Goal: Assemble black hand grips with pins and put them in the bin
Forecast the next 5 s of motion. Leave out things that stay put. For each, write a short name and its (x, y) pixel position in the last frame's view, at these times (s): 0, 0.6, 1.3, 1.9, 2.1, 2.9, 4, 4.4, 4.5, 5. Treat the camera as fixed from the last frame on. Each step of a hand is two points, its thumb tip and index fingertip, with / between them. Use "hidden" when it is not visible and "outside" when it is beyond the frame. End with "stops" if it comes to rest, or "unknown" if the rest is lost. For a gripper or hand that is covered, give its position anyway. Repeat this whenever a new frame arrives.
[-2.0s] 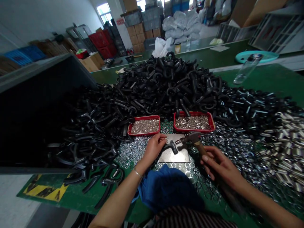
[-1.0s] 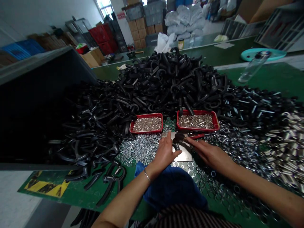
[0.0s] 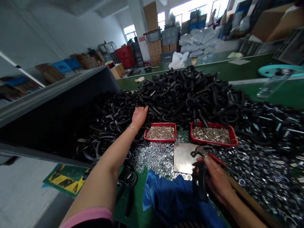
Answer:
wooden-handled claw hammer: (230, 181) (230, 181) (230, 181) (230, 181) (230, 181) (249, 180) (234, 177) (238, 175) (239, 175) (243, 172)
black grip handle with metal sleeve: (202, 179) (197, 171) (202, 181) (201, 179) (198, 178) (190, 165) stops
black hooked grip handle: (143, 109) (156, 126) (191, 161) (194, 170) (193, 167) (186, 157) (189, 152) stops
left hand: (144, 111)/(148, 107) (163, 130)/(161, 123) (191, 158)/(193, 164) (204, 178)/(191, 163) (203, 179)/(191, 161) (196, 146)/(194, 141) (187, 151)/(187, 151) (188, 153)/(187, 155) stops
right hand: (205, 158)/(198, 160) (196, 153)/(200, 160) (195, 159)/(199, 164) (196, 167)/(195, 172) (195, 164)/(194, 168) (230, 159)/(224, 152) (206, 149)/(204, 150) (198, 148)/(198, 150) (198, 148)/(198, 151) (220, 159)/(225, 159)

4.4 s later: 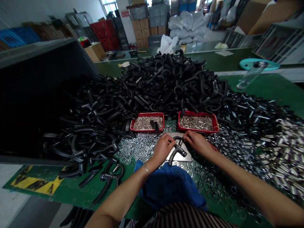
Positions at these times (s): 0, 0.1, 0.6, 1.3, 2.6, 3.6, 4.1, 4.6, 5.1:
wooden-handled claw hammer: (218, 158) (218, 158) (222, 155) (229, 159) (259, 162) (249, 156) stops
red-handled awl: (214, 148) (214, 148) (214, 148) (214, 148) (214, 148) (184, 133) (179, 138) (186, 135) (178, 142)
black hooked grip handle: (175, 141) (175, 141) (175, 141) (177, 144) (180, 152) stops
left hand: (175, 142)/(174, 143) (175, 142)/(174, 144) (176, 142)/(174, 145) (177, 156)/(179, 147) (174, 146)/(171, 135) (175, 151)/(172, 142) stops
right hand: (184, 136)/(184, 139) (184, 137)/(184, 139) (203, 145)/(208, 145) (214, 153)/(216, 153) (241, 149)/(239, 143) (181, 133)/(183, 134) (175, 139)/(178, 138) (183, 135)/(185, 135) (175, 142)/(178, 140)

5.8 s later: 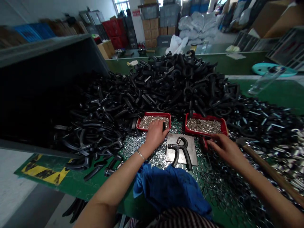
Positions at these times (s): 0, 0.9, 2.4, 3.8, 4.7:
wooden-handled claw hammer: (265, 165) (265, 165) (265, 165) (265, 165) (283, 160)
black curved grip handle: (163, 127) (150, 151) stops
left hand: (169, 128)/(165, 121) (149, 121)/(149, 122) (179, 146)/(177, 146) (179, 147)/(177, 147) (155, 122)/(154, 123)
right hand: (206, 143)/(206, 137) (161, 123)/(162, 124) (181, 147)/(180, 147) (183, 148)/(182, 147) (267, 160)/(268, 158)

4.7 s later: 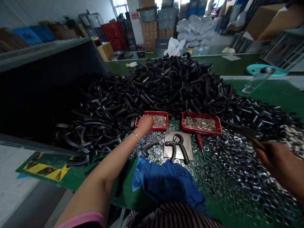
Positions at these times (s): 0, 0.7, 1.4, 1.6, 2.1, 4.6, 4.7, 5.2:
wooden-handled claw hammer: (268, 152) (206, 154) (216, 159) (214, 161) (212, 156) (251, 166) (248, 166) (247, 166)
black grip handle with metal sleeve: (173, 149) (173, 149) (173, 149) (173, 149) (173, 152) (121, 169) (122, 169) (121, 164)
black hooked grip handle: (183, 149) (183, 149) (183, 149) (183, 149) (183, 150) (121, 181) (120, 181) (123, 175)
left hand: (153, 121)/(152, 121) (162, 128)/(162, 126) (176, 133)/(177, 134) (175, 134)/(176, 135) (178, 136)/(177, 138) (131, 141)/(133, 141) (132, 140)/(134, 141) (134, 141)/(135, 141)
right hand: (255, 152)/(257, 151) (194, 148)/(195, 151) (205, 153)/(206, 160) (203, 152)/(203, 158) (203, 146)/(199, 147) (233, 165)/(227, 160) (237, 165)/(231, 161) (257, 145)/(253, 145)

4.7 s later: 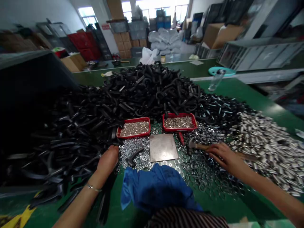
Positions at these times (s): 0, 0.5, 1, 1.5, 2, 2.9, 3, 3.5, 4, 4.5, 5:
black grip handle with metal sleeve: (105, 187) (104, 181) (101, 187) (89, 197) stops
black hooked grip handle: (105, 201) (108, 193) (107, 197) (105, 194) stops
black curved grip handle: (134, 156) (134, 156) (134, 156) (134, 156) (134, 156) (134, 156) (134, 156) (138, 145) (156, 148) (167, 160) (147, 150)
shiny metal sleeve: hidden hidden (228, 134) (171, 139) (168, 142) (164, 149) (165, 150) (169, 136) (169, 137) (165, 153) (142, 140)
left hand: (114, 152)/(117, 152) (118, 152)/(119, 152) (118, 153)/(119, 153) (156, 149)/(157, 145) (164, 147)/(161, 147) (163, 149)/(163, 149) (163, 153)/(164, 152) (142, 147)/(141, 142) (160, 153)/(159, 143) (169, 163)/(168, 152) (147, 141)/(149, 144)
right hand: (212, 153)/(208, 151) (225, 132)/(222, 133) (224, 134)/(227, 135) (173, 142)/(171, 137) (167, 136)/(169, 143) (166, 146)/(166, 148) (166, 147)/(165, 149) (168, 137)/(168, 134) (167, 141)/(168, 137) (166, 150)/(166, 149) (161, 140)/(162, 143)

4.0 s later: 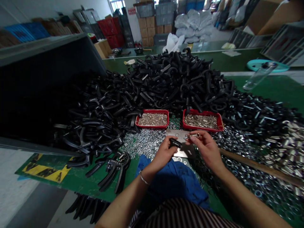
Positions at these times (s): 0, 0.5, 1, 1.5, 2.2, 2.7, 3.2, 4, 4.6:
black curved grip handle: (174, 144) (186, 158) (165, 143) (173, 145) (175, 150) (173, 145) (182, 148) (174, 149) (183, 149)
shiny metal sleeve: (193, 136) (185, 151) (162, 133) (168, 137) (170, 141) (167, 136) (178, 136) (167, 135) (177, 133)
thin metal ring: (177, 135) (177, 135) (178, 136) (177, 143) (178, 146) hidden hidden hidden hidden
adjusting bolt with black knob: hidden hidden hidden hidden hidden hidden hidden (261, 132) (202, 144)
left hand: (179, 150)/(178, 140) (189, 162)/(187, 150) (168, 135)/(168, 138) (173, 136)/(173, 137) (174, 140)/(175, 141) (174, 136)/(176, 140) (184, 136)/(186, 141) (174, 135)/(175, 139) (185, 133)/(186, 138)
right hand: (190, 139)/(191, 135) (188, 148)/(187, 147) (179, 136)/(179, 139) (179, 143)/(176, 144) (177, 150)/(179, 147) (231, 135)/(231, 141) (192, 193)/(183, 186) (257, 138)/(250, 132) (206, 148)/(201, 145)

